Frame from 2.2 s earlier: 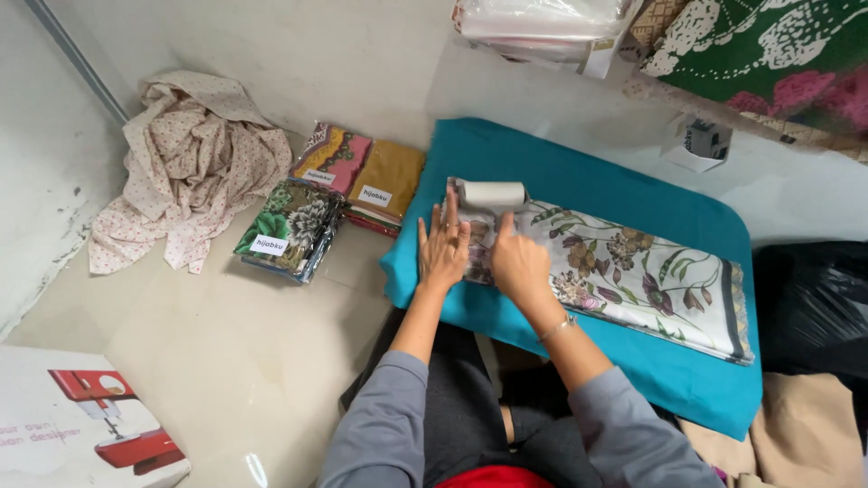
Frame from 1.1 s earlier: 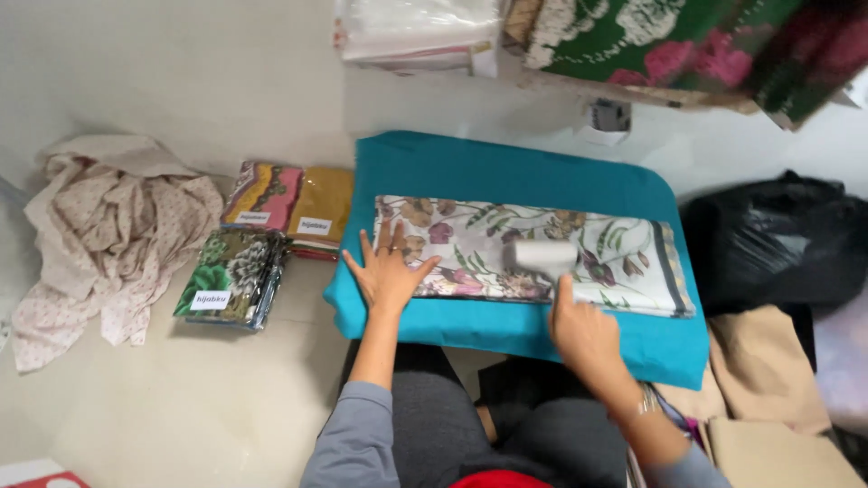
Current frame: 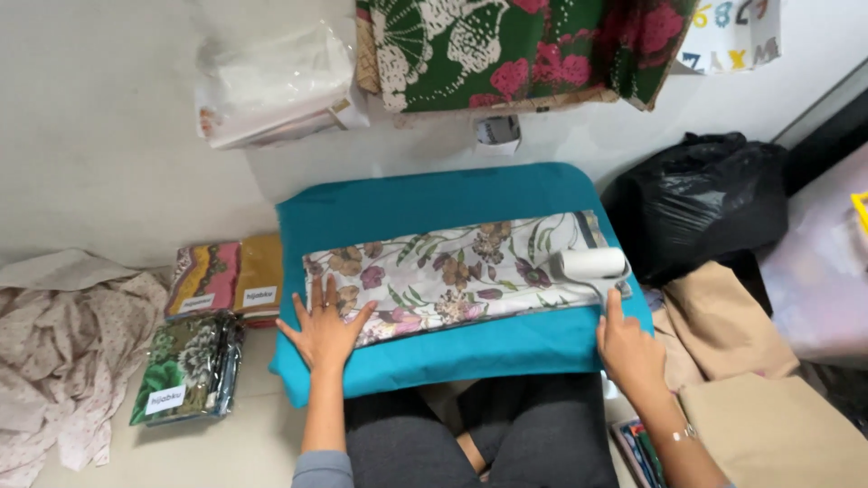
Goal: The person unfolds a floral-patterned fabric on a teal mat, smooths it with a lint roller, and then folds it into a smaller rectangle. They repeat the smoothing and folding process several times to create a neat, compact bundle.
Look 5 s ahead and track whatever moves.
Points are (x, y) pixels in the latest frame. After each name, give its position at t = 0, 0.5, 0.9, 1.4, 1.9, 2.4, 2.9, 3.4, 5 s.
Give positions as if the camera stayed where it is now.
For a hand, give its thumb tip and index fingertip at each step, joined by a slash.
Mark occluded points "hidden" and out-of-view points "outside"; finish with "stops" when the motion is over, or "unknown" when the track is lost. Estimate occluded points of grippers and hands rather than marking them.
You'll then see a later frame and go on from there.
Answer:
white floral fabric: (461, 275) (462, 280) (462, 280) (461, 279) (462, 273) (486, 264) (467, 278) (463, 279) (454, 297)
white lint roller: (594, 267) (689, 197) (705, 65) (693, 154) stops
left hand: (375, 302)/(333, 278) (371, 306)/(328, 276) (371, 311)/(331, 281) (375, 349)/(377, 321) (321, 323)/(334, 305) (244, 235)/(250, 241) (381, 295)/(366, 272) (385, 300)/(365, 271) unknown
right hand: (604, 320)/(615, 290) (704, 265)/(721, 230) (732, 96)/(736, 115) (703, 196)/(687, 194) (612, 291)/(589, 276) (665, 182)/(671, 180) (555, 244)/(543, 230) (531, 248)/(530, 223) (604, 291)/(590, 280)

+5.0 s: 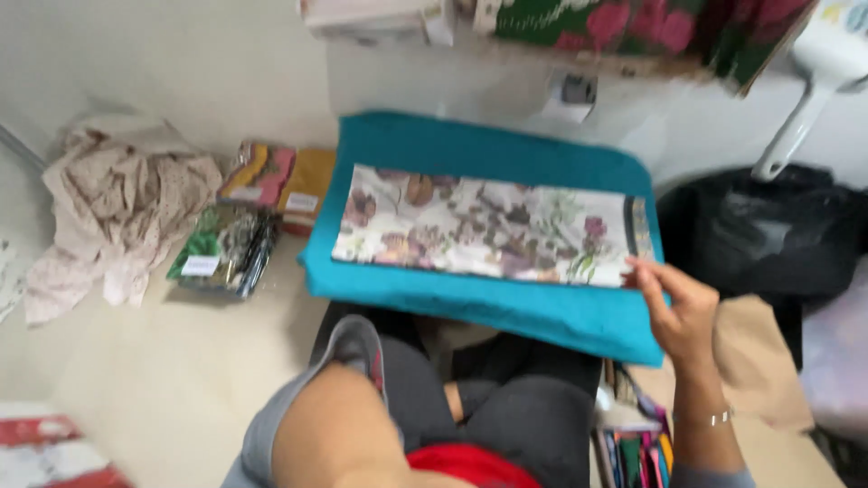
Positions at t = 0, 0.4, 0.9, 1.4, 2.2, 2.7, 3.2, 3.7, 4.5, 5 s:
white floral fabric: (495, 228) (495, 228) (495, 228) (507, 246) (507, 241) (505, 241) (497, 242) stops
white lint roller: (827, 65) (827, 65) (758, 149) (708, 210) (374, 220) (454, 205) (495, 202) (581, 219) (630, 212) (631, 277)

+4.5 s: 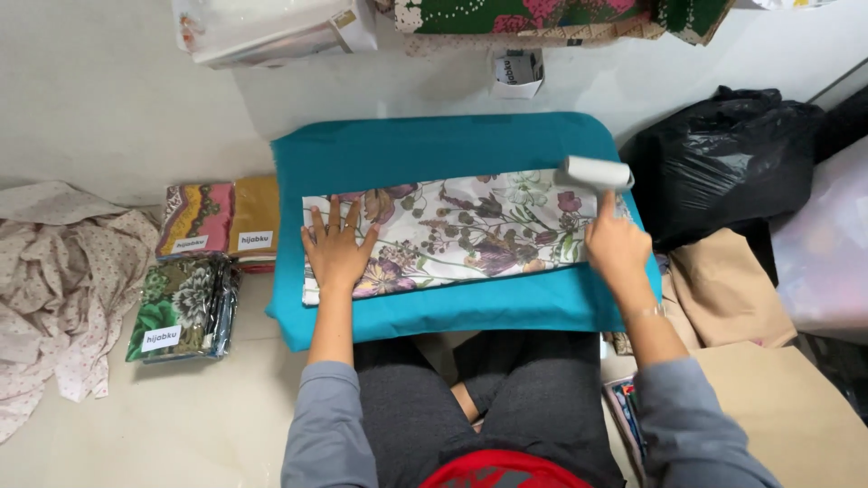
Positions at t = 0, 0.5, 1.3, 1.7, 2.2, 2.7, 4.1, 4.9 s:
white lint roller: (598, 176) (618, 252) (428, 213) (507, 181) (579, 199) (612, 240) (445, 184) (592, 225)
left hand: (376, 227)/(356, 203) (375, 227)/(355, 203) (369, 224)/(354, 203) (373, 226)/(354, 203) (374, 229)/(354, 204) (364, 232)/(342, 204) (361, 270)/(316, 246) (372, 273)/(315, 247)
right hand: (595, 229)/(610, 198) (623, 309)/(638, 274) (453, 272)/(449, 232) (511, 238)/(520, 206) (578, 247)/(592, 218) (621, 290)/(636, 258) (467, 238)/(468, 200) (603, 277)/(613, 240)

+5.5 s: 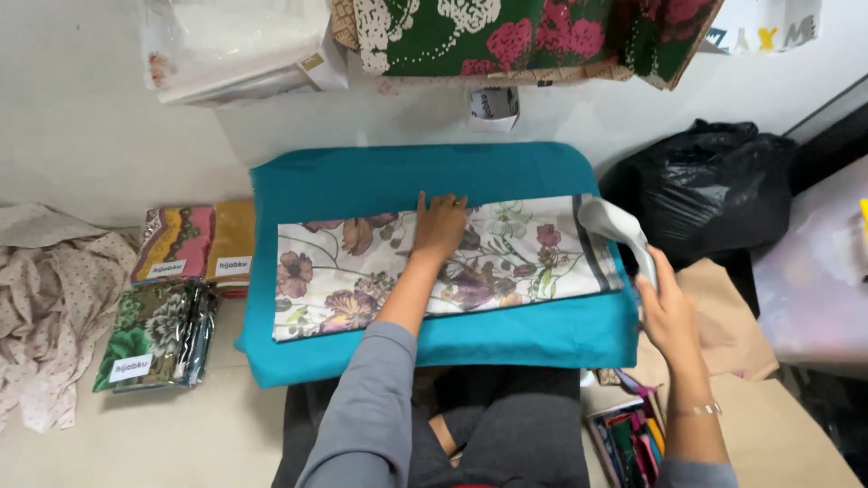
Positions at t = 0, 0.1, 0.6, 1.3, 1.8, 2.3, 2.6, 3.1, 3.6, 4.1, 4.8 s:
white lint roller: (614, 224) (635, 233) (658, 215) (557, 229) (368, 245) (372, 249) (565, 153) (751, 26) hidden hidden hidden
left hand: (462, 218)/(463, 195) (462, 216)/(463, 212) (476, 297)/(483, 296) (361, 278)/(334, 269) (326, 298)/(298, 295) (317, 301)/(296, 299) (315, 303)/(299, 295) (313, 303)/(301, 297) (331, 338)/(304, 319) (295, 330)/(294, 321) (291, 244)/(292, 230)
right hand: (641, 276)/(648, 244) (665, 291)/(668, 258) (699, 287)/(702, 251) (586, 275)/(588, 243) (428, 257)/(406, 237) (430, 270)/(410, 246) (609, 226)/(602, 194) (741, 88)/(766, 57) (625, 247)/(627, 232) (570, 316)/(563, 293) (586, 211)/(583, 205)

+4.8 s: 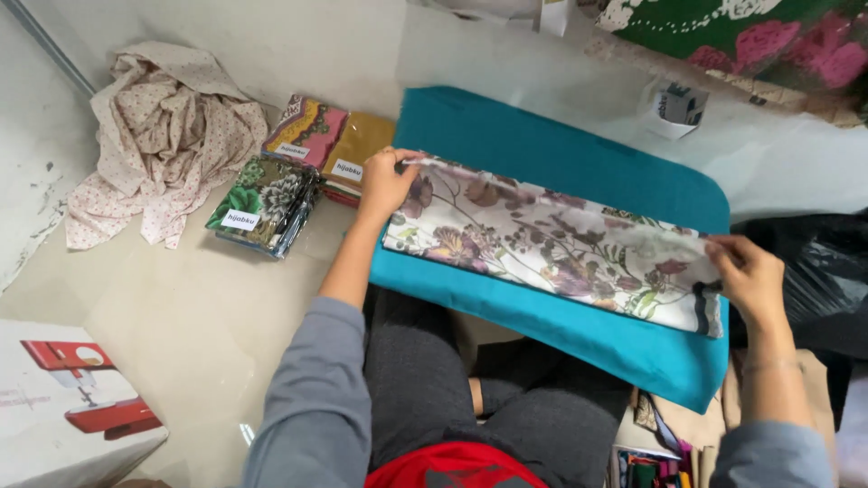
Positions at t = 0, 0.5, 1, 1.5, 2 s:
white floral fabric: (553, 245) (556, 242) (554, 237) (548, 240) (530, 228)
left hand: (419, 168)/(424, 155) (428, 158)/(418, 159) (509, 210)/(509, 186) (540, 226)/(521, 205) (577, 245)/(592, 225)
right hand: (712, 248)/(709, 241) (687, 236)/(697, 235) (541, 241)/(550, 208) (685, 297)/(731, 291) (641, 239)/(659, 226)

